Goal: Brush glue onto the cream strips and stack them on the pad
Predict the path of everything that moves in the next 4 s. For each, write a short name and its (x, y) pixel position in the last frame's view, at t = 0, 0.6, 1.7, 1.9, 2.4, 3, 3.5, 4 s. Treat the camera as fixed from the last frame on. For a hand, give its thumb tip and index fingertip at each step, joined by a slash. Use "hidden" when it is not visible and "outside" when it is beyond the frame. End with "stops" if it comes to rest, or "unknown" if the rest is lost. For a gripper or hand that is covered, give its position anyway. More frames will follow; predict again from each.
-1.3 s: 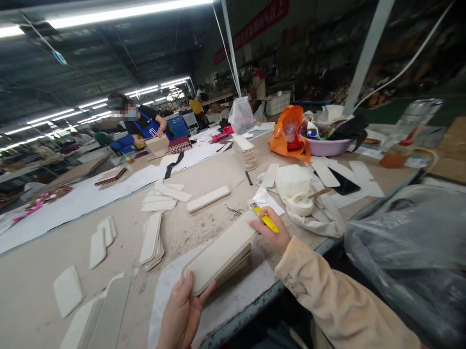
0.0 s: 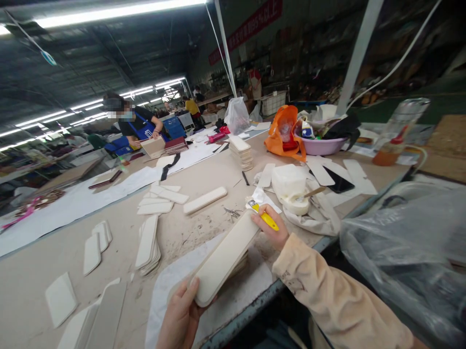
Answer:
yellow-handled glue brush: (265, 217) (257, 211) (226, 181) (228, 189) (232, 245) (226, 255) (185, 281) (223, 249)
two-layer cream strip: (226, 257) (217, 240) (205, 197) stops
left hand: (202, 277)/(205, 266) (187, 248)/(189, 254) (182, 206)/(178, 206) (170, 228)/(171, 222) (192, 321)/(166, 279) (188, 315)/(167, 281) stops
right hand: (254, 217)/(261, 218) (247, 212)/(253, 213) (219, 184)/(224, 182) (220, 194)/(225, 189) (238, 270)/(232, 252) (221, 258)/(219, 254) (180, 275)/(185, 282) (218, 243)/(223, 250)

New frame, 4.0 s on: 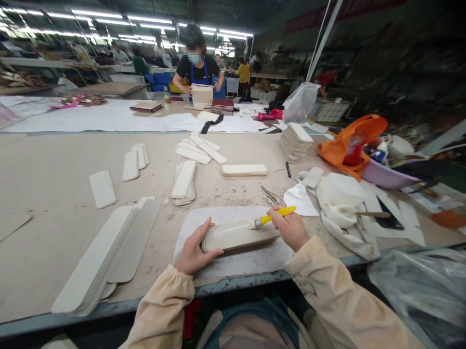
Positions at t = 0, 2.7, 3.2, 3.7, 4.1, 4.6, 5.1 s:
yellow-handled glue brush: (272, 217) (400, 221) (395, 223) (339, 221) (243, 231) (249, 228) (302, 223)
right hand: (271, 211)/(270, 218) (395, 216)/(389, 219) (395, 215)/(390, 219) (343, 214)/(340, 221) (243, 223)/(242, 230) (247, 222)/(247, 229) (299, 215)/(299, 223)

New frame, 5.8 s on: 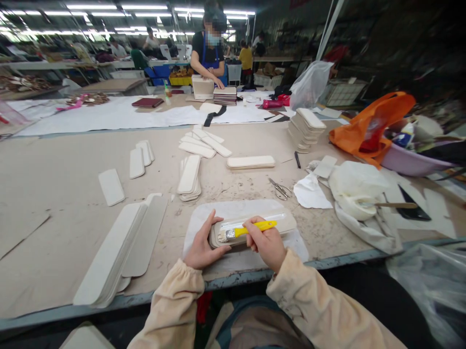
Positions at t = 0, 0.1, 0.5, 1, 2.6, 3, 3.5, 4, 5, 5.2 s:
yellow-handled glue brush: (248, 230) (251, 231) (296, 224) (328, 218) (303, 219) (321, 219) (317, 224) (346, 217) (358, 229) (341, 236)
left hand: (227, 247)/(214, 211) (227, 246)/(214, 211) (226, 244)/(215, 211) (225, 242)/(216, 212) (225, 243)/(215, 212) (224, 242)/(216, 213) (225, 246)/(218, 215) (191, 227)/(186, 214) unknown
right hand: (246, 222)/(246, 230) (249, 223)/(250, 232) (291, 217)/(293, 226) (324, 210)/(320, 218) (299, 211)/(298, 219) (318, 210)/(315, 218) (315, 217)/(314, 224) (348, 219)/(342, 216) (350, 227)/(343, 222) (339, 248)/(332, 235)

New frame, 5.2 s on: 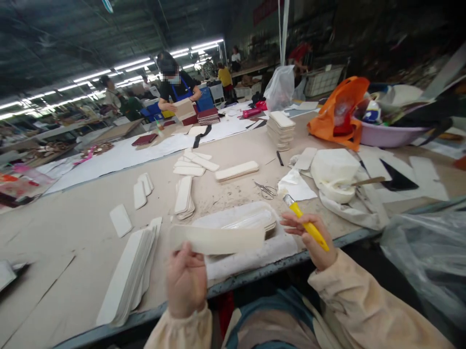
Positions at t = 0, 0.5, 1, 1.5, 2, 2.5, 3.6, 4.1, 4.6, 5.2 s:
yellow-handled glue brush: (306, 223) (307, 226) (273, 203) (269, 204) (268, 206) (241, 228) (283, 212) (315, 197) (311, 187) (309, 190)
thin cream strip: (217, 240) (256, 247) (237, 228) (237, 228) (237, 229) (237, 229) (239, 229) (274, 248) (285, 241) (286, 239)
beige backing strip: (246, 223) (246, 223) (246, 223) (246, 223) (246, 223) (246, 223) (239, 232) (278, 251) (286, 243) (288, 240)
left hand: (186, 240)/(181, 237) (222, 261)/(223, 264) (214, 246)/(210, 258) (207, 249)/(196, 233) (211, 244)/(205, 231) (212, 242)/(205, 231) (211, 240)/(203, 239) (252, 278)/(254, 270) (275, 268)/(280, 270) (284, 271)/(278, 261)
right hand: (303, 234)/(301, 224) (287, 234)/(304, 228) (259, 212)/(270, 206) (256, 212)/(266, 207) (257, 213)/(263, 210) (236, 245)/(238, 237) (270, 217)/(278, 214) (296, 201)/(307, 198) (294, 194)/(303, 188) (294, 197)/(302, 191)

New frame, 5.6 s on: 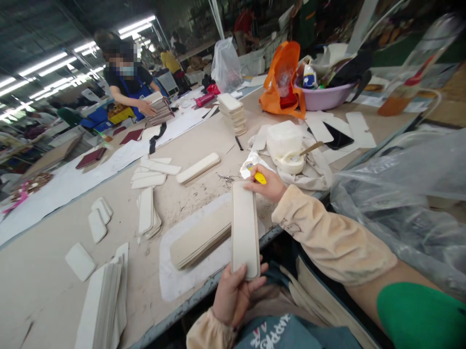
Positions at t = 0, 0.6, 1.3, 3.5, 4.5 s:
yellow-handled glue brush: (257, 175) (259, 177) (258, 176) (238, 240) (239, 213)
thin cream strip: (245, 229) (245, 231) (232, 234) (190, 173) (190, 173)
beige backing strip: (246, 230) (246, 231) (232, 235) (192, 174) (192, 174)
left hand: (246, 264)/(246, 249) (243, 261)/(244, 248) (222, 261)/(224, 256) unknown
right hand: (244, 188)/(253, 179) (245, 185)/(254, 179) (245, 186)/(254, 180) (225, 247)/(231, 241) (227, 221)/(237, 213)

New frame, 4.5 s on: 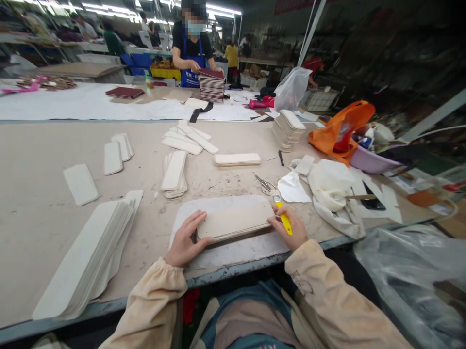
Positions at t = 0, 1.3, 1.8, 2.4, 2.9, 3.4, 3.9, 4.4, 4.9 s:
yellow-handled glue brush: (283, 217) (266, 216) (227, 214) (285, 206) (239, 214) (262, 214) (298, 212) (239, 245) (241, 243)
left hand: (210, 237)/(207, 214) (213, 242)/(202, 208) (212, 240)/(198, 207) (211, 237)/(200, 206) stops
right hand: (269, 219)/(277, 216) (262, 212)/(253, 213) (224, 208)/(223, 223) (280, 201)/(277, 209) (236, 207)/(234, 217) (256, 209)/(258, 223) (287, 207)/(283, 207) (235, 240)/(231, 239) (238, 240)/(238, 241)

